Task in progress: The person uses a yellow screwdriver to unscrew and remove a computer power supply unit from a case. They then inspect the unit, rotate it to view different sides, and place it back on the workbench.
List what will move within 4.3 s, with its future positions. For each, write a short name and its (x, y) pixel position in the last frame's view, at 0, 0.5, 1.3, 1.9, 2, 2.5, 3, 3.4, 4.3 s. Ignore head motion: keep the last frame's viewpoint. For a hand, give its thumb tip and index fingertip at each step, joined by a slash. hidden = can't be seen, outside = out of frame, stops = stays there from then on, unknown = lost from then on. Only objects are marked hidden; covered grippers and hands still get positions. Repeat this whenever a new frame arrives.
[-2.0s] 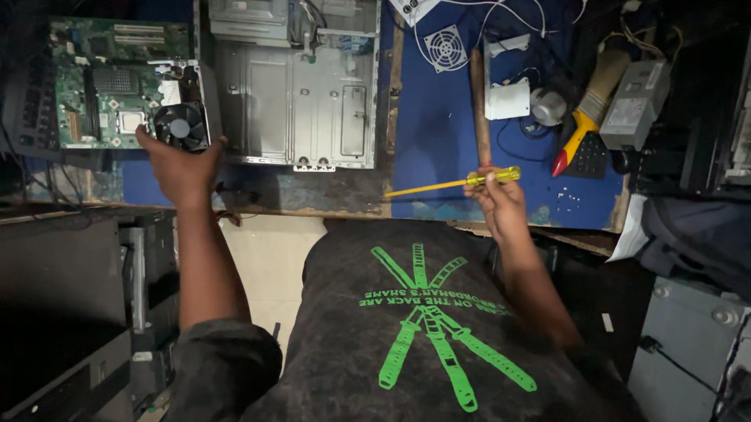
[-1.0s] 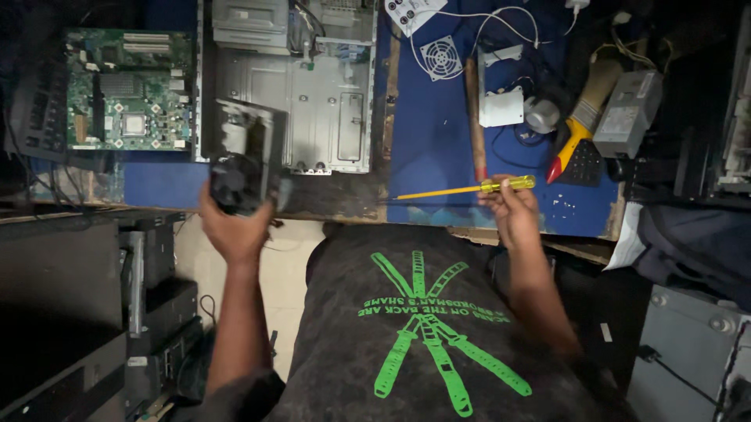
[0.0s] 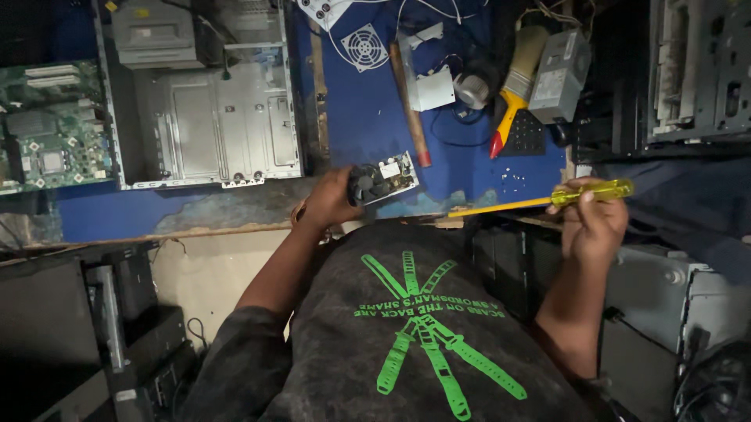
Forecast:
power supply unit with black fan: (383, 179) (383, 180) (381, 183) (381, 183) (381, 183) (381, 183) (381, 179) (391, 194) (383, 184)
yellow screwdriver: (540, 202) (513, 184) (339, 162) (360, 143) (364, 137) (369, 113) (358, 125) stops
metal power supply cover with yellow sticker: (429, 82) (429, 82) (425, 84) (422, 84) (428, 86) (478, 103) (473, 124) (389, 173) (383, 173)
left hand: (365, 209)/(355, 160) (368, 210)/(357, 160) (327, 203)/(323, 191) (341, 185)/(340, 159) (344, 177)/(343, 156) (353, 150)/(356, 138) (353, 165)/(350, 150) (350, 184)/(356, 176) (344, 161)/(336, 168)
right hand: (590, 192)/(579, 181) (557, 172)/(548, 163) (396, 115)/(413, 108) (424, 97)/(428, 92) (436, 104)/(440, 97) (508, 126)/(501, 125) (526, 124)/(511, 127) (419, 126)/(413, 140) (387, 148)/(392, 132)

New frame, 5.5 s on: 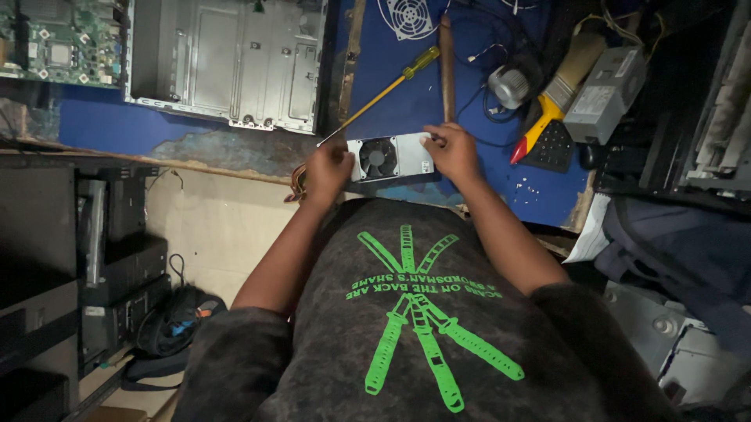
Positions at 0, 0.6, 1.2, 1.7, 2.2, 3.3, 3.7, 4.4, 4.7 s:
left hand: (358, 146)/(351, 139) (355, 154)/(350, 142) (358, 156)/(350, 139) (361, 159)/(351, 141) (361, 163)/(352, 145) (362, 166)/(351, 148) (359, 158)/(351, 147) stops
right hand: (411, 129)/(414, 112) (408, 132)/(410, 115) (408, 131)/(405, 115) (410, 129)/(407, 114) (411, 128)/(406, 113) (401, 145)/(411, 123) (407, 124)/(413, 123) stops

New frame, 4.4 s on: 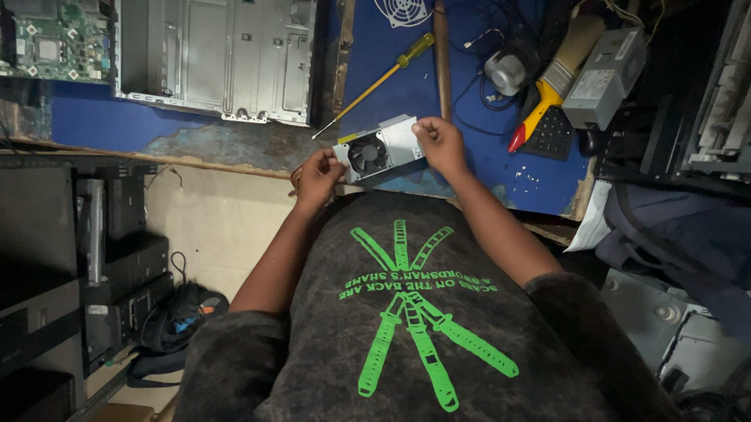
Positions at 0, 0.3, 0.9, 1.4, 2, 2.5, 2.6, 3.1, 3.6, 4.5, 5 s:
power supply unit with black fan: (381, 154) (382, 153) (383, 154) (389, 155) (398, 162) (396, 163) (396, 163) (403, 161) (407, 176) (415, 144) (420, 151)
metal power supply cover with yellow sticker: (386, 144) (387, 143) (389, 144) (393, 146) (403, 154) (400, 154) (400, 154) (406, 153) (414, 179) (423, 148) (431, 157)
left hand: (355, 151)/(348, 136) (358, 151)/(350, 135) (360, 155)/(349, 133) (362, 161)/(351, 137) (366, 174)/(353, 143) (380, 188)/(369, 153) (381, 189)/(367, 148) (382, 194)/(363, 146) (384, 207)/(382, 178) (382, 151)/(399, 150) (385, 173)/(399, 151)
right hand: (399, 108)/(401, 107) (402, 109)/(404, 108) (404, 107)/(410, 103) (413, 112)/(419, 110) (427, 129)/(433, 130) (419, 132)/(422, 126) (422, 133)/(426, 123) (423, 139)/(427, 139) (413, 160)/(416, 144) (421, 142)/(429, 121) (427, 152)/(434, 127)

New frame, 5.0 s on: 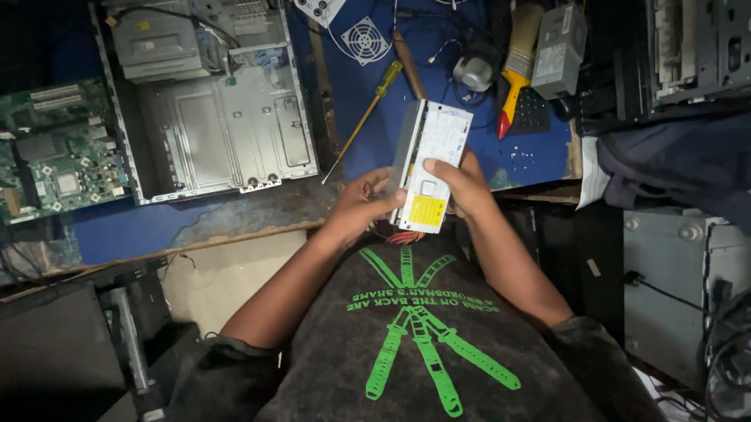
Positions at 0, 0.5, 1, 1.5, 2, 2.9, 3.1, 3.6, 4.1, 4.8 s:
power supply unit with black fan: (424, 164) (423, 159) (427, 163) (408, 151) (392, 144) (403, 146) (407, 146) (404, 148) (403, 153) (400, 138)
metal power supply cover with yellow sticker: (435, 166) (438, 162) (442, 166) (403, 147) (390, 132) (395, 139) (400, 139) (397, 140) (396, 144) (394, 129)
left hand: (401, 194)/(403, 170) (394, 177)/(399, 173) (402, 188)/(404, 172) (379, 176)/(402, 168) (323, 160)/(380, 168) (362, 183)/(400, 178) (363, 178)/(403, 173) (356, 168)/(387, 171) (351, 162)/(390, 173) (348, 161)/(381, 166)
right hand: (431, 163)/(428, 139) (439, 154)/(425, 147) (442, 160)/(432, 143) (447, 144)/(442, 131) (399, 192)/(418, 163) (410, 179)/(423, 157) (410, 177)/(424, 158) (409, 182)/(421, 159) (405, 183)/(416, 161) (411, 183)/(409, 166)

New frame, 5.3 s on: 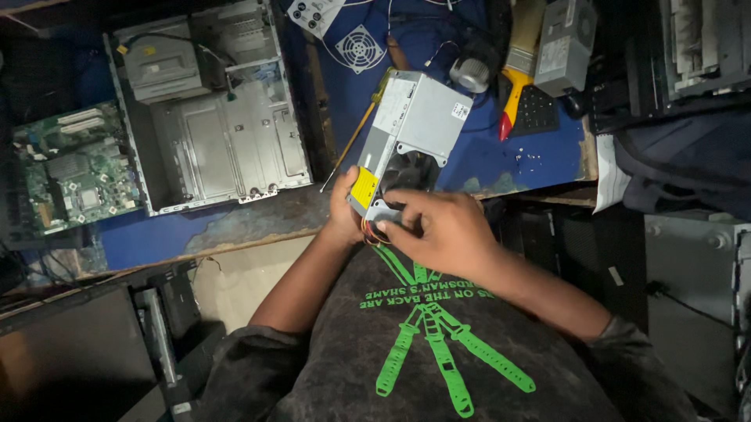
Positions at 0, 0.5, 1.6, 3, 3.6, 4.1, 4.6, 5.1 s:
power supply unit with black fan: (408, 147) (409, 147) (420, 139) (409, 189) (407, 205) (409, 212) (410, 187) (392, 173)
metal power supply cover with yellow sticker: (402, 137) (403, 138) (421, 136) (413, 195) (410, 212) (410, 215) (412, 178) (397, 168)
left hand: (350, 170)/(388, 172) (351, 167)/(387, 166) (381, 161)/(389, 128) (368, 247)/(389, 169) (353, 248)/(396, 183) (367, 241)/(395, 184) (374, 207)/(367, 164) (338, 173)/(356, 165)
right hand: (387, 227)/(389, 198) (379, 223)/(391, 200) (420, 179)/(413, 143) (452, 188)/(451, 134) (442, 201)/(441, 150) (451, 202)/(451, 167) (486, 136)/(453, 141) (420, 196)/(447, 132)

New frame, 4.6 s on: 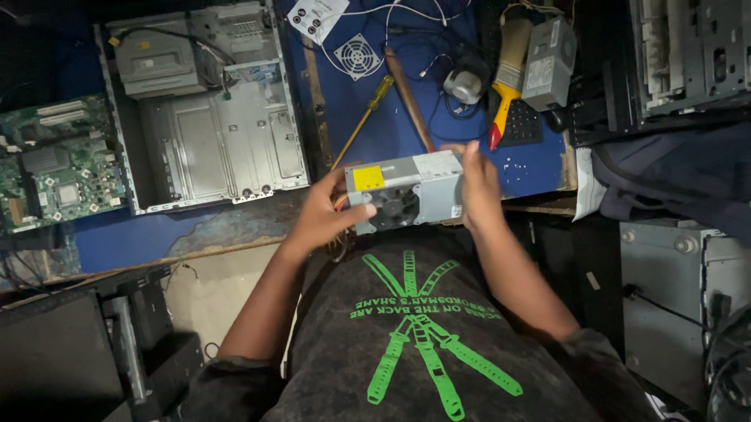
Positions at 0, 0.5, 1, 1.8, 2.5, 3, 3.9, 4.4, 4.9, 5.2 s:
power supply unit with black fan: (405, 191) (388, 177) (390, 179) (404, 169) (412, 167) (418, 164) (404, 215) (402, 213) (394, 202) (386, 200)
metal power supply cover with yellow sticker: (407, 183) (393, 172) (395, 174) (410, 165) (418, 162) (425, 160) (405, 217) (403, 215) (394, 204) (386, 198)
left hand: (370, 210)/(363, 168) (334, 177)/(350, 169) (315, 179)/(345, 179) (344, 195)/(356, 174) (358, 214)/(358, 164) (369, 211)/(359, 157) (359, 253)/(353, 195) (369, 262)/(354, 197) (365, 240)/(353, 190) (361, 228)/(351, 188)
right hand: (479, 144)/(446, 149) (418, 200)/(443, 139) (414, 190)/(444, 136) (438, 174)/(450, 132) (460, 159)/(455, 138) (464, 162)/(460, 140) (449, 243)/(459, 170) (446, 239)/(455, 172) (430, 221)/(433, 168) (408, 210)/(412, 169)

